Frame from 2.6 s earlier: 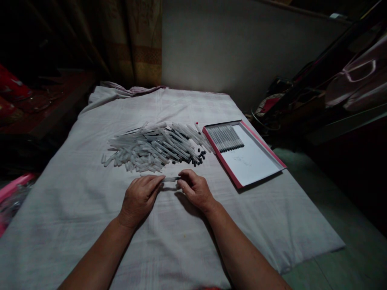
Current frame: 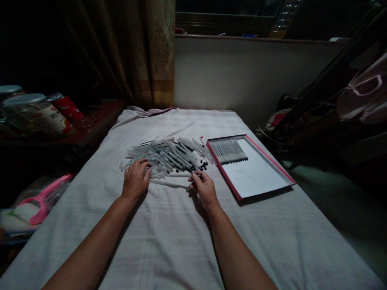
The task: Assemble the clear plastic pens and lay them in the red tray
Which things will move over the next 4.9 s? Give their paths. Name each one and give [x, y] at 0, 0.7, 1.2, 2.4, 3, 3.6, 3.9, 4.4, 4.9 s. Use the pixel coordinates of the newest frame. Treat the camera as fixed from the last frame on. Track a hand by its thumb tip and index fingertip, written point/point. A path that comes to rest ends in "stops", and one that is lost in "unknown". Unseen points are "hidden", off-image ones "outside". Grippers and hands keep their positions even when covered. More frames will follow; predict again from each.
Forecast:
clear plastic pen: [180, 176] [175, 178] [169, 190] [163, 184] [163, 183] [241, 146] [242, 145] [242, 145] [234, 147]
clear pen cap: hidden [159, 181] [164, 191] [160, 187] [161, 185] [239, 142] [240, 142] [241, 142] hidden
left hand: [149, 169]/[151, 167] [161, 183]/[159, 182] [168, 194]/[169, 191] [160, 186]/[162, 186] [160, 182]/[163, 185] [150, 179]/[152, 175] [150, 179]/[151, 176] [151, 179]/[151, 175] [147, 173]/[145, 180]
right hand: [191, 173]/[193, 174] [187, 175]/[189, 178] [182, 197]/[178, 201] [178, 193]/[176, 200] [175, 193]/[175, 202] [247, 148]/[247, 148] [245, 148]/[244, 147] [245, 148]/[245, 146] [200, 163]/[199, 163]

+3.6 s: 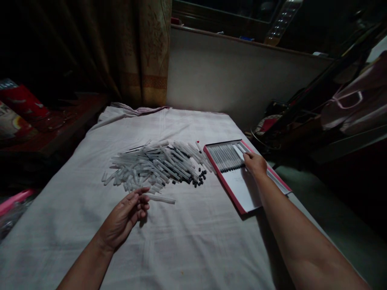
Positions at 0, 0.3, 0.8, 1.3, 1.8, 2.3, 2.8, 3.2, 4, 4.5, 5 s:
clear plastic pen: hidden hidden hidden [195, 166] [199, 170] [166, 206] [154, 199] [155, 199] [156, 200] [155, 199] [153, 203]
thin ink refill: hidden hidden hidden hidden hidden hidden hidden hidden [190, 181] [188, 191] [184, 195]
left hand: [144, 197]/[146, 190] [143, 197]/[144, 192] [144, 196]/[144, 190] [139, 190]/[137, 200] [143, 195]/[143, 197] [159, 214]/[161, 203] [151, 205]/[155, 196] [152, 206]/[156, 198] [152, 205]/[157, 197] [152, 204]/[156, 197] [155, 207]/[159, 198]
right hand: [245, 155]/[244, 155] [242, 154]/[240, 153] [242, 154]/[242, 152] [199, 172]/[198, 172] [208, 179]/[204, 178] [179, 206]/[176, 211] [180, 186]/[178, 182] [180, 181]/[179, 181] [204, 185]/[203, 182] [211, 188]/[209, 186] [204, 189]/[204, 185]

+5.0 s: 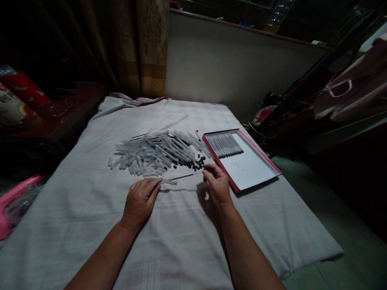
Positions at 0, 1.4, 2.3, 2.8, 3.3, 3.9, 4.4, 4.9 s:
clear plastic pen: [157, 183] [143, 174] [148, 175] [150, 178] [165, 185] [167, 186] stops
small black end plug: hidden hidden [168, 168] [176, 176] [182, 183] stops
left hand: [159, 186]/[163, 180] [143, 179]/[144, 172] [149, 182]/[152, 175] [151, 183]/[155, 176] [167, 192]/[170, 184] stops
right hand: [204, 170]/[203, 167] [169, 172]/[165, 169] [167, 172]/[167, 170] [178, 175]/[177, 174] [182, 186]/[180, 182] [182, 186]/[178, 184] [181, 187]/[176, 185] [182, 186]/[179, 188]

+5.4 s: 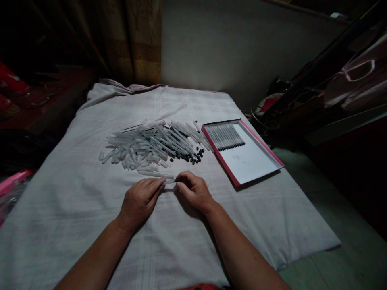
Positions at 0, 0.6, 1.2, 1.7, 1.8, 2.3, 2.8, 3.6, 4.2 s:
clear plastic pen: [163, 182] [163, 182] [163, 182] [164, 182] [164, 181] [171, 180] [172, 177] [186, 166] [179, 174]
small black end plug: [175, 180] [176, 180] [176, 180] [175, 180] [175, 179] [185, 175] hidden hidden hidden
clear pen cap: hidden hidden hidden hidden hidden hidden hidden [164, 167] [164, 175]
left hand: [162, 188]/[166, 181] [163, 188]/[167, 181] [163, 188]/[167, 181] [162, 189]/[167, 181] [162, 188]/[167, 180] [163, 186]/[164, 182] [168, 174]/[170, 171] [166, 171]/[164, 166] [169, 181]/[164, 175]
right hand: [178, 184]/[175, 181] [178, 183]/[175, 180] [178, 183]/[174, 180] [178, 181]/[175, 186] [177, 181]/[177, 188] [186, 172]/[184, 179] [183, 176]/[181, 176] [202, 165]/[200, 167] [196, 170]/[194, 171]

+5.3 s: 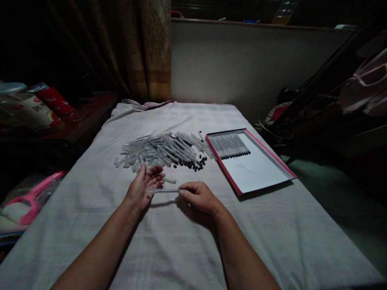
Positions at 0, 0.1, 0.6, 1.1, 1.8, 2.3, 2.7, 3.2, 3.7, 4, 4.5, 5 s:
clear plastic pen: [165, 191] [165, 191] [165, 194] [166, 194] [249, 139] [247, 140] [246, 142] [245, 142] stops
clear pen cap: [152, 192] [152, 192] [155, 195] [156, 194] [243, 134] [243, 135] [243, 136] hidden hidden hidden hidden hidden
left hand: [145, 162]/[158, 168] [148, 162]/[161, 168] [153, 165]/[164, 173] [154, 165]/[164, 173] [149, 169]/[154, 167] [152, 169]/[156, 167] [152, 169]/[157, 167] [152, 168]/[156, 166] [144, 165]/[147, 166] [166, 179]/[164, 174] [169, 181]/[170, 180] [168, 181]/[170, 181]
right hand: [178, 194]/[176, 196] [178, 194]/[175, 196] [177, 195]/[172, 198] [176, 194]/[172, 198] [253, 144]/[253, 145] [248, 144]/[249, 144] [247, 145]/[247, 145] [235, 136]/[234, 133] [175, 184]/[175, 182] [178, 183]/[176, 183] [197, 165]/[194, 164] [197, 163]/[198, 163]

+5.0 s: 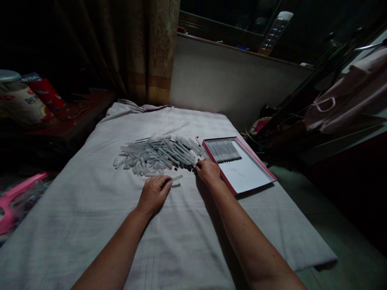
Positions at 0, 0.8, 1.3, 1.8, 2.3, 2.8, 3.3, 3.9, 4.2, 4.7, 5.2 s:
clear plastic pen: [172, 180] [171, 179] [172, 178] [171, 177] [165, 173] [169, 177] [172, 177] stops
thin ink refill: hidden [203, 159] [198, 170] [183, 173] hidden hidden hidden hidden hidden hidden hidden
small black end plug: hidden hidden hidden hidden [176, 167] [187, 173] [183, 173] [181, 175] stops
left hand: [171, 183]/[172, 183] [172, 182]/[173, 180] [170, 180]/[171, 179] [169, 179]/[170, 177] [164, 177]/[165, 173] [168, 179]/[169, 177] [170, 180]/[170, 178] stops
right hand: [196, 166]/[196, 166] [218, 160]/[217, 160] [215, 163]/[216, 165] [193, 169]/[190, 169] [175, 170]/[175, 169] [185, 175]/[186, 171] [182, 174]/[182, 173] [183, 176]/[180, 175] [182, 177]/[180, 177] [183, 176]/[182, 180] [183, 176]/[182, 179]

